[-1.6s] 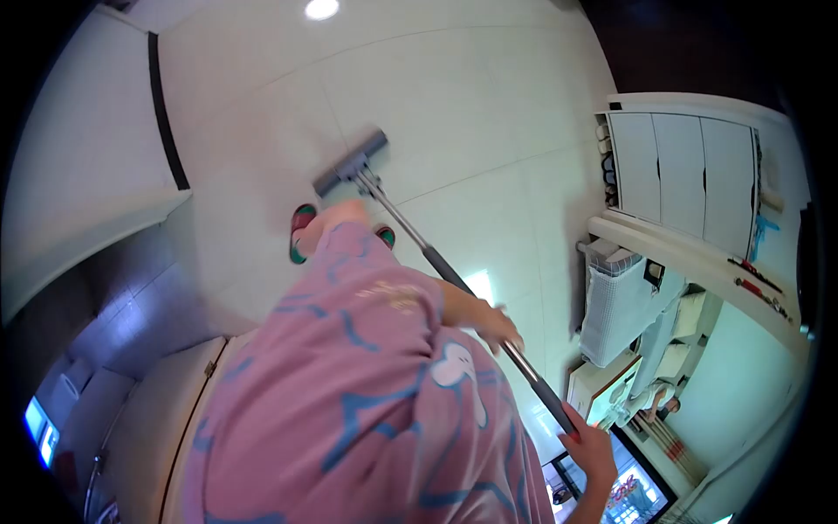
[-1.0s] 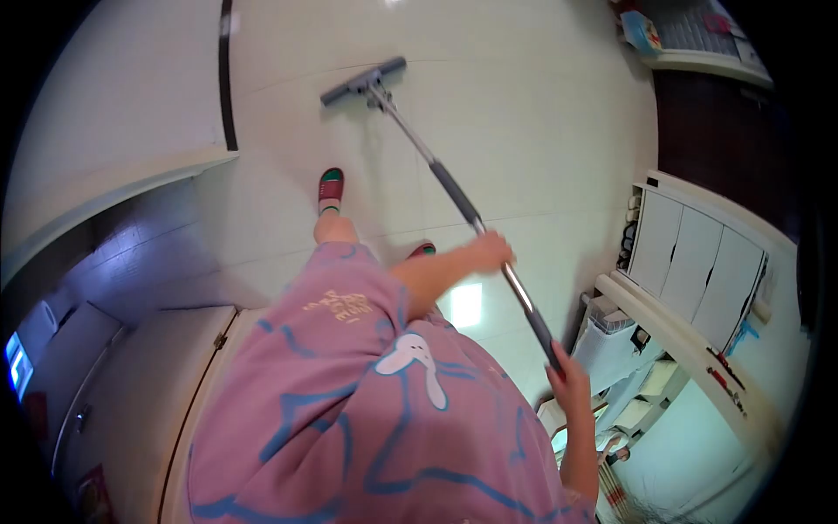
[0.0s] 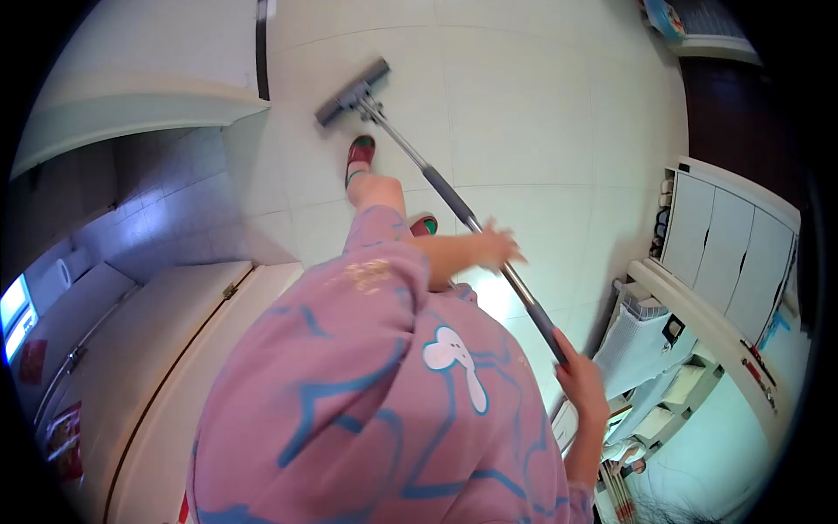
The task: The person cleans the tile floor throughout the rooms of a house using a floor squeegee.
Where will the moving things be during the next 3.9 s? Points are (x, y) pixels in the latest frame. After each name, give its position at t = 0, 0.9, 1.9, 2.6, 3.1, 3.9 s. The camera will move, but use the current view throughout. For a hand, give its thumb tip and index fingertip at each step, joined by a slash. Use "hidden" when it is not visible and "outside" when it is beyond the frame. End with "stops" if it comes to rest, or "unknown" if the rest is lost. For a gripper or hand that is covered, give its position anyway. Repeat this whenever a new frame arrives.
floor squeegee mop with gray and silver handle: (448, 194) (385, 141) (510, 248) (566, 54) (598, 94) (437, 227)
left hand: (495, 277)/(525, 264) (395, 198)/(396, 198) (495, 317)/(493, 321) (549, 106)/(561, 111) (556, 131)/(577, 141) (370, 261)/(368, 258)
right hand: (561, 370)/(560, 332) (429, 318)/(444, 287) (491, 433)/(502, 415) (584, 183)/(584, 183) (585, 209)/(581, 209) (270, 373)/(286, 367)

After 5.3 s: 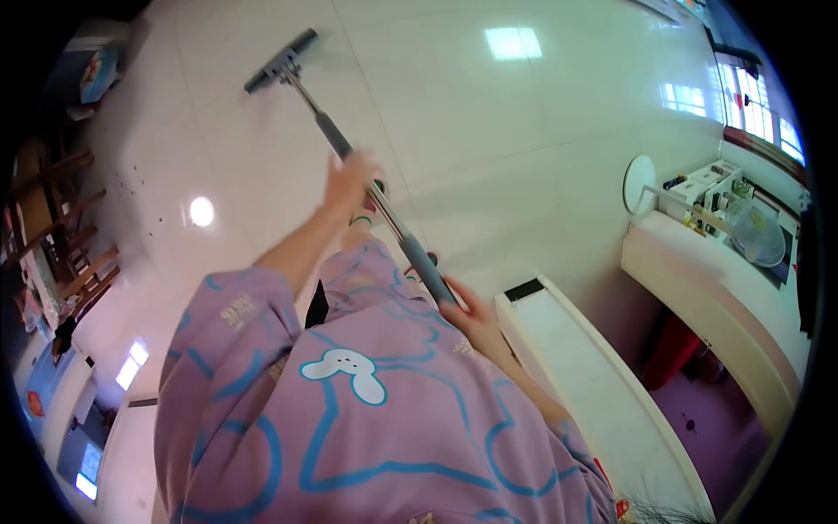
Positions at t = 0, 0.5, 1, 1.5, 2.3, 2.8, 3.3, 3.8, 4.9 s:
floor squeegee mop with gray and silver handle: (334, 136) (441, 277) (322, 132) (377, 91) (412, 177) (430, 166) (451, 385) (471, 333) (490, 408)
left hand: (367, 175)/(375, 177) (466, 344)/(470, 340) (357, 172)/(353, 163) (388, 142)/(395, 137) (422, 242)/(424, 243) (391, 185)/(410, 174) (438, 433)/(443, 432) (469, 370)/(471, 368) (505, 444)/(509, 442)
right hand: (442, 304)/(443, 276) (545, 431)/(535, 450) (438, 295)/(431, 278) (456, 265)/(449, 249) (460, 368)/(461, 349) (458, 318)/(449, 297) (460, 502)/(461, 491) (489, 451)/(492, 440) (531, 493)/(535, 480)

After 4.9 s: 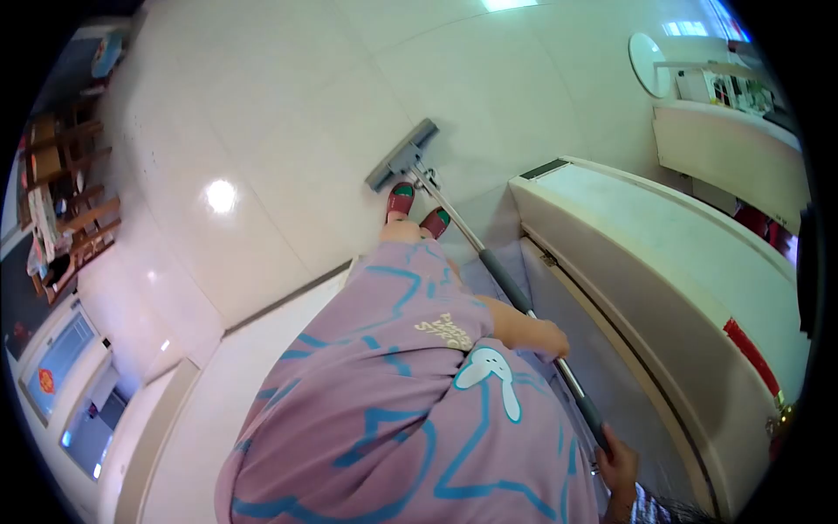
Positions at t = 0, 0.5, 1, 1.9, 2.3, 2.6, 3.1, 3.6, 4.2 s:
floor squeegee mop with gray and silver handle: (505, 280) (345, 133) (448, 206) (497, 296) (406, 270) (462, 323) (543, 367) (499, 371) (517, 401)
left hand: (544, 357)/(551, 355) (382, 171)/(389, 155) (460, 242)/(475, 228) (514, 330)/(519, 328) (429, 283)/(433, 275) (482, 319)/(495, 310) (561, 398)/(565, 390) (488, 330)/(494, 325) (498, 346)/(500, 345)
right hand: (600, 455)/(608, 426) (450, 278)/(450, 252) (522, 361)/(524, 338) (556, 419)/(561, 404) (476, 368)/(477, 344) (546, 418)/(548, 399) (603, 463)/(610, 450) (590, 462)/(594, 449) (614, 478)/(614, 468)

